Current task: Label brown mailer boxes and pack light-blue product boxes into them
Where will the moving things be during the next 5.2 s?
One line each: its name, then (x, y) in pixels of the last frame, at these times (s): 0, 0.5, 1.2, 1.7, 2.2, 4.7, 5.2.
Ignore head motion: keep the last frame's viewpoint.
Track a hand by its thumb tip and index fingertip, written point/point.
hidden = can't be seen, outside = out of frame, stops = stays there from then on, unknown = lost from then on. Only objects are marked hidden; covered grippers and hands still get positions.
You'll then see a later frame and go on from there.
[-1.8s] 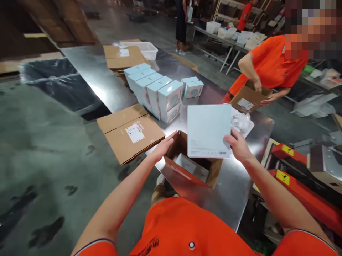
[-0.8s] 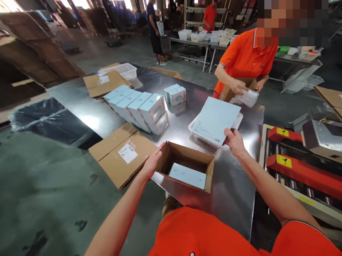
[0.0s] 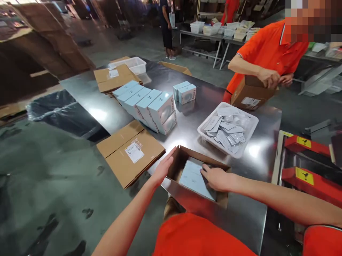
brown mailer box: (197, 182) (200, 171) (202, 173) (202, 170) (202, 169) (311, 155) hidden
white sachet: hidden (218, 126) (229, 183) (229, 183) (229, 183) hidden hidden
left hand: (173, 155)/(175, 147) (176, 151)/(177, 145) (178, 150)/(177, 145) stops
right hand: (207, 180)/(201, 172) (207, 122)/(211, 117) (240, 124)/(244, 122) (239, 125)/(245, 124) unknown

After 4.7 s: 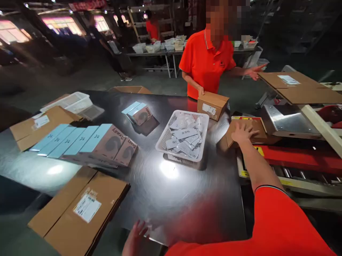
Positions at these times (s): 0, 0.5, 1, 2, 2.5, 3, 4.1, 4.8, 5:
brown mailer box: (81, 210) (74, 203) outside (159, 215) (179, 195) (140, 198) (144, 203) (137, 204) (134, 204)
light-blue product box: (106, 143) (106, 143) (106, 143) (106, 143) (106, 143) (106, 143) (154, 169) (159, 208) (159, 208)
light-blue product box: (124, 153) (124, 153) (124, 153) (124, 153) (124, 153) (124, 153) (124, 153) (112, 149) (126, 154)
right hand: (234, 124)/(237, 126) (120, 187)/(118, 179) (105, 214)/(109, 193) (173, 195)/(165, 185) (168, 172)/(170, 174) (154, 210)/(146, 205) (137, 197)/(140, 173) (114, 160)/(108, 155) (133, 158)/(136, 156)

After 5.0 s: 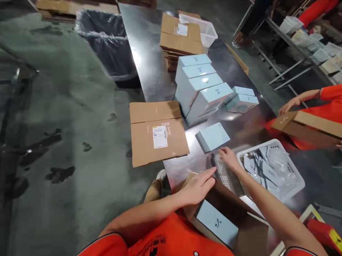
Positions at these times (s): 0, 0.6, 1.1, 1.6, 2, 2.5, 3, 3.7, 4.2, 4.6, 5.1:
brown mailer box: (224, 217) (229, 225) (235, 237) (223, 234) (221, 224) (223, 221) (233, 230) (235, 234) (232, 226) (245, 233) (233, 237)
light-blue product box: (213, 137) (216, 142) (219, 147) (252, 217) (245, 222) (230, 224) (220, 224) stops
white sachet: hidden hidden hidden hidden hidden hidden (265, 172) (263, 169) (244, 240) stops
bubble-wrapped item: hidden hidden hidden hidden hidden hidden hidden hidden (285, 192) (284, 163) (239, 235)
left hand: (214, 179)/(216, 169) (214, 181)/(214, 171) (217, 182)/(215, 171) (218, 181)/(217, 169) (216, 179)/(215, 165) (217, 183)/(215, 167) (224, 185)/(219, 169) (230, 186)/(223, 172) (227, 184)/(220, 170) (229, 182)/(224, 169) (222, 183)/(221, 169)

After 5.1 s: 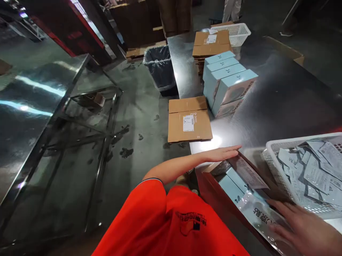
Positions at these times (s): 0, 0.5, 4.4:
brown mailer box: (189, 119) (189, 119) (249, 209)
left hand: (238, 152)/(241, 146) (229, 164)/(233, 157) (202, 199)/(210, 200)
right hand: (265, 215)/(263, 204) (252, 176)/(258, 165) outside

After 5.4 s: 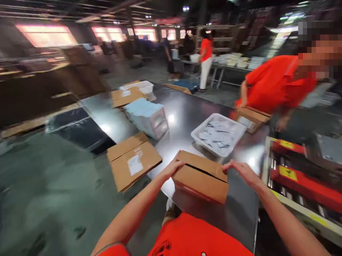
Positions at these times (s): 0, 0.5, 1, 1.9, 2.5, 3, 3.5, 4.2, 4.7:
brown mailer box: (201, 177) (196, 176) (188, 169) (179, 157) (189, 170) (187, 172) (185, 169) (181, 158) (172, 152)
light-blue product box: (154, 117) (154, 117) (154, 117) (173, 129) (191, 140) (195, 154) (200, 157) (197, 168) (197, 168)
left hand: (186, 159)/(186, 156) (171, 194)/(170, 181) (169, 148)/(174, 143) (169, 145)/(176, 141) (169, 147)/(175, 141) (169, 146)/(174, 141) stops

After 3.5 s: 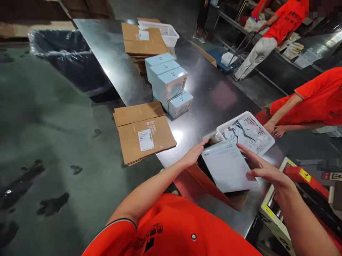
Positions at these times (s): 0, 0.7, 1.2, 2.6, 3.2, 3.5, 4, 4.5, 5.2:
brown mailer box: (216, 181) (216, 169) (205, 156) (217, 197) (236, 194) (238, 191) (242, 185) (238, 178) (243, 184)
light-blue product box: (229, 167) (217, 173) stops
light-blue product box: (181, 104) (181, 104) (186, 110) (234, 182) (229, 187) (243, 182) (216, 182) (221, 187) (221, 187)
white sachet: hidden hidden hidden hidden hidden hidden hidden (235, 143) (229, 169)
left hand: (204, 146)/(208, 140) (205, 144)/(211, 141) (204, 144)/(212, 139) (211, 153)/(210, 143) (209, 154)/(208, 145) unknown
right hand: (247, 172)/(236, 145) (206, 147)/(199, 147) (190, 109)/(184, 106) (240, 212)/(234, 212) (236, 215)/(228, 210) (250, 204)/(253, 188) (226, 180)/(221, 174) (242, 131)/(246, 132) (269, 157)/(262, 160)

